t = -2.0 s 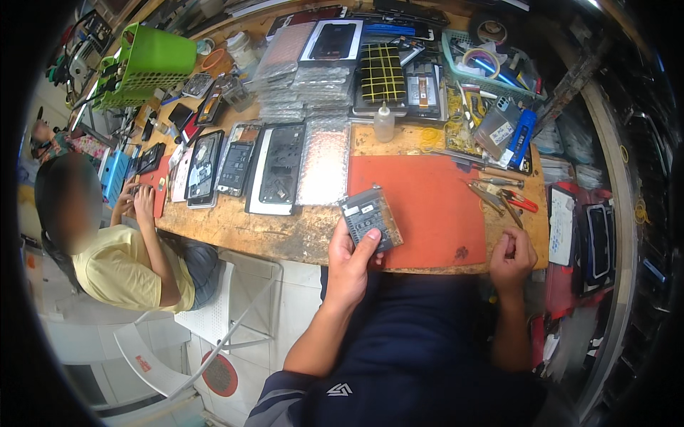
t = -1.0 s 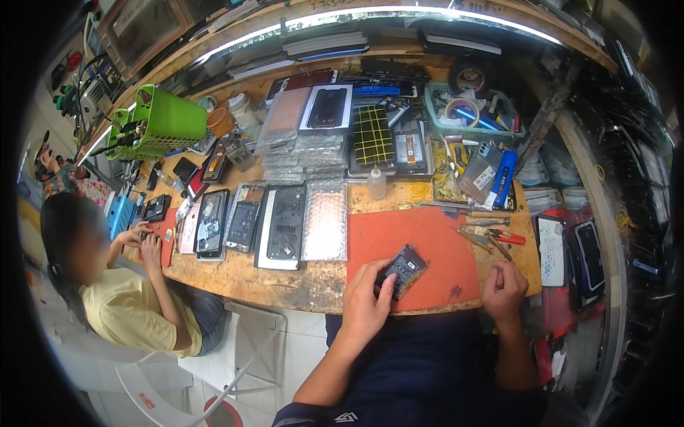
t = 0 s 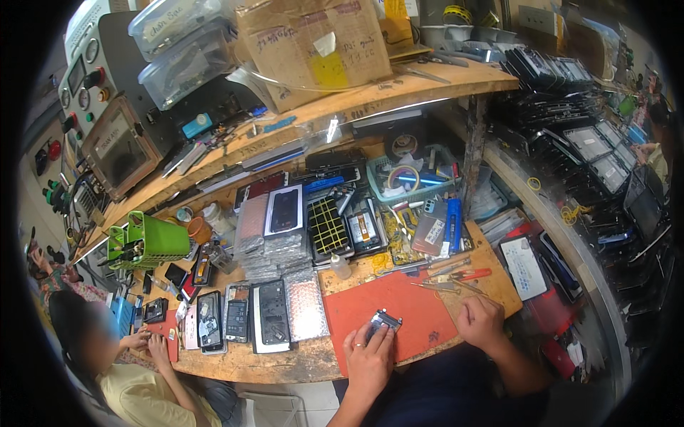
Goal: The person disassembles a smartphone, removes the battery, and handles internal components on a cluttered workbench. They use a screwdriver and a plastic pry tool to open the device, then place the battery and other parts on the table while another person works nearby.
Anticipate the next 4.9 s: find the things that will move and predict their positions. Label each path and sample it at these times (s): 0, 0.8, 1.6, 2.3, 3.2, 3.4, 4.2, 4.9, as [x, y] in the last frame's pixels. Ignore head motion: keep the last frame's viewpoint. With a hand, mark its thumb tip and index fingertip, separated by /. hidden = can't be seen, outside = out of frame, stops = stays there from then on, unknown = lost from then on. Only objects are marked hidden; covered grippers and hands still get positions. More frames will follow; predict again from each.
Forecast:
black phone battery: [382, 326] [383, 322] [372, 326] [364, 328] [367, 322] [370, 322] [376, 329] [381, 325]
left hand: [390, 344]/[390, 329] [391, 342]/[393, 321] [387, 340]/[384, 319] [377, 340]/[374, 331] [386, 334]/[388, 319] [391, 333]/[388, 323] [394, 320]/[387, 309] [612, 201]/[620, 193]
right hand: [465, 308]/[465, 305] [464, 308]/[465, 305] [458, 308]/[459, 305] [456, 307]/[457, 306] [447, 310]/[452, 306] [445, 311]/[450, 304] [447, 311]/[452, 307] [433, 318]/[435, 310]

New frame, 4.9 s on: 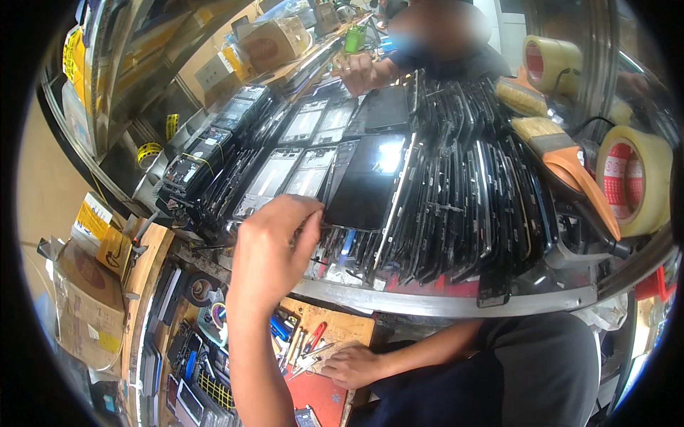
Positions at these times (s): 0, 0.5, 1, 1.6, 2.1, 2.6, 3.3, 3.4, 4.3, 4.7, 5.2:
black phone display panel: [367, 181] [308, 157] [319, 183] [275, 169] [300, 176] [300, 176] [300, 176] [300, 176] [300, 176] [300, 176] hidden
row of black phone frames: [470, 208] [470, 208] [470, 208] [470, 208] [470, 208] [457, 213] [445, 208] [448, 209] [445, 219] [451, 217] [459, 204]
left hand: [317, 221]/[319, 204] [270, 180]/[278, 188] [290, 221]/[289, 203] [243, 192]/[244, 186] [320, 247]/[323, 219] [376, 243]/[378, 205] [427, 246]/[380, 210] [432, 250]/[384, 212] [379, 281]/[378, 218] [388, 262]/[366, 196] [417, 256]/[402, 198]
right hand: [335, 377]/[330, 372] [337, 381]/[329, 375] [336, 381]/[330, 375] [338, 380]/[331, 375] [330, 382]/[323, 373] [332, 374]/[330, 368] [340, 365]/[341, 360] [339, 367]/[340, 362] [384, 376]/[383, 373] [503, 282]/[520, 253] [449, 293]/[451, 250]

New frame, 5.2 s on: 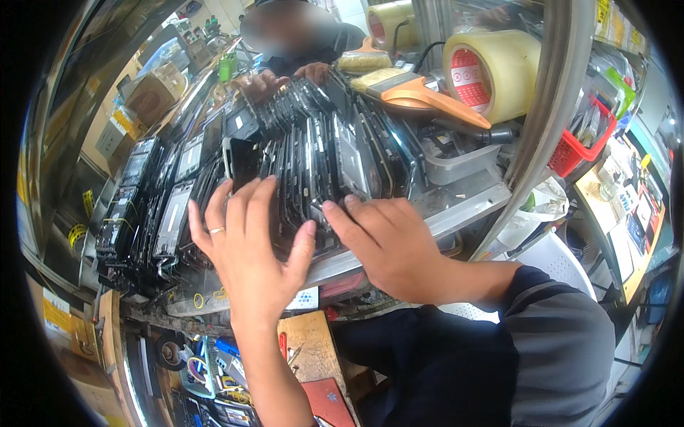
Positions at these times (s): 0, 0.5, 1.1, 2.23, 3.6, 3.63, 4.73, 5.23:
light blue phone midframe: [402, 144] [402, 144] [402, 144] [381, 135] [368, 127] [366, 125] [362, 158] [326, 161]
row of black phone frames: [321, 165] [318, 161] [326, 162] [326, 159] [321, 157] [321, 155] [312, 145] [297, 187]
left hand: [309, 226]/[273, 180] [302, 233]/[328, 192] [308, 248]/[325, 195] [359, 216]/[342, 189] [351, 205]/[373, 153] [352, 206]/[370, 154] [347, 223]/[343, 188] [353, 229]/[323, 210]
right hand: [356, 248]/[334, 207] [391, 224]/[395, 192] [402, 199]/[393, 168] [400, 208]/[380, 163] [418, 184]/[403, 159] [414, 184]/[402, 158] [409, 182]/[420, 169] [409, 193]/[421, 177]

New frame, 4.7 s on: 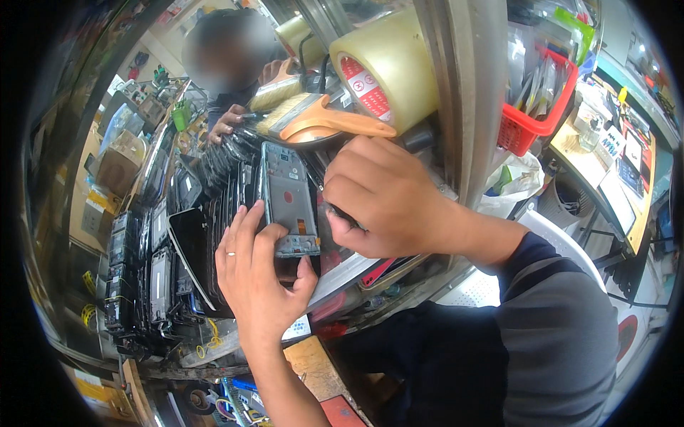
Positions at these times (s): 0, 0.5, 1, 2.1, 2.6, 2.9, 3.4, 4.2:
light blue phone midframe: [289, 200] [259, 212] [259, 216] [261, 417] outside outside outside [322, 401]
row of black phone frames: [237, 203] [238, 244] stops
left hand: [297, 261]/[280, 233] [308, 263]/[269, 257] [314, 269]/[267, 267] [324, 419]/outside outside outside outside outside
right hand: [338, 213]/[341, 200] [342, 223]/[344, 208] [347, 224]/[343, 207] [329, 388]/[302, 385] outside outside outside [332, 388]/[323, 391]

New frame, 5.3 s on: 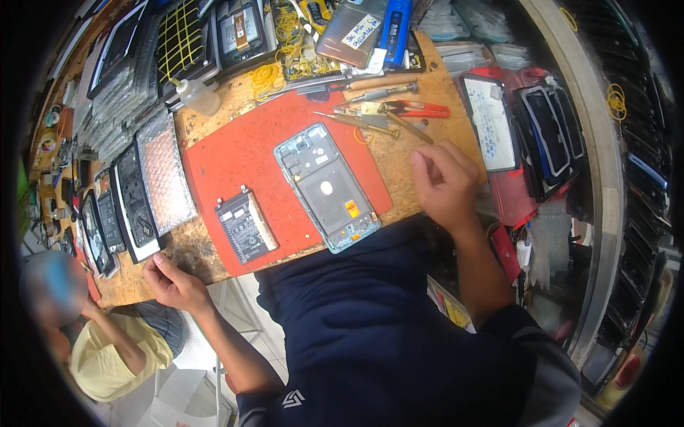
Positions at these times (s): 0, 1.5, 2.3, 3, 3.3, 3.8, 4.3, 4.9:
razor blade with taped grip: [371, 111] [398, 167] [311, 149] stops
left hand: [155, 256]/[164, 257] [285, 249]/[283, 246] [367, 245]/[346, 232] stops
right hand: [416, 155]/[418, 156] [404, 172]/[398, 157] [317, 142]/[313, 137] [317, 146]/[316, 139] [317, 147]/[317, 138] [316, 146]/[317, 140] stops

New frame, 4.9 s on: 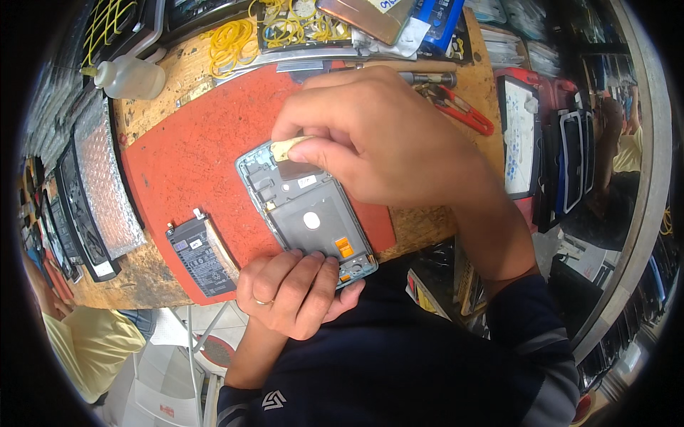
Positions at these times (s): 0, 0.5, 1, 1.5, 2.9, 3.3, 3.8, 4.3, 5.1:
right hand: [300, 152]/[295, 141] [312, 152]/[316, 139] [308, 145]/[320, 135] [309, 146]/[320, 135] [305, 150]/[310, 141] [303, 151]/[308, 142] [302, 154]/[307, 144] [298, 155]/[303, 147] [295, 158]/[297, 152]

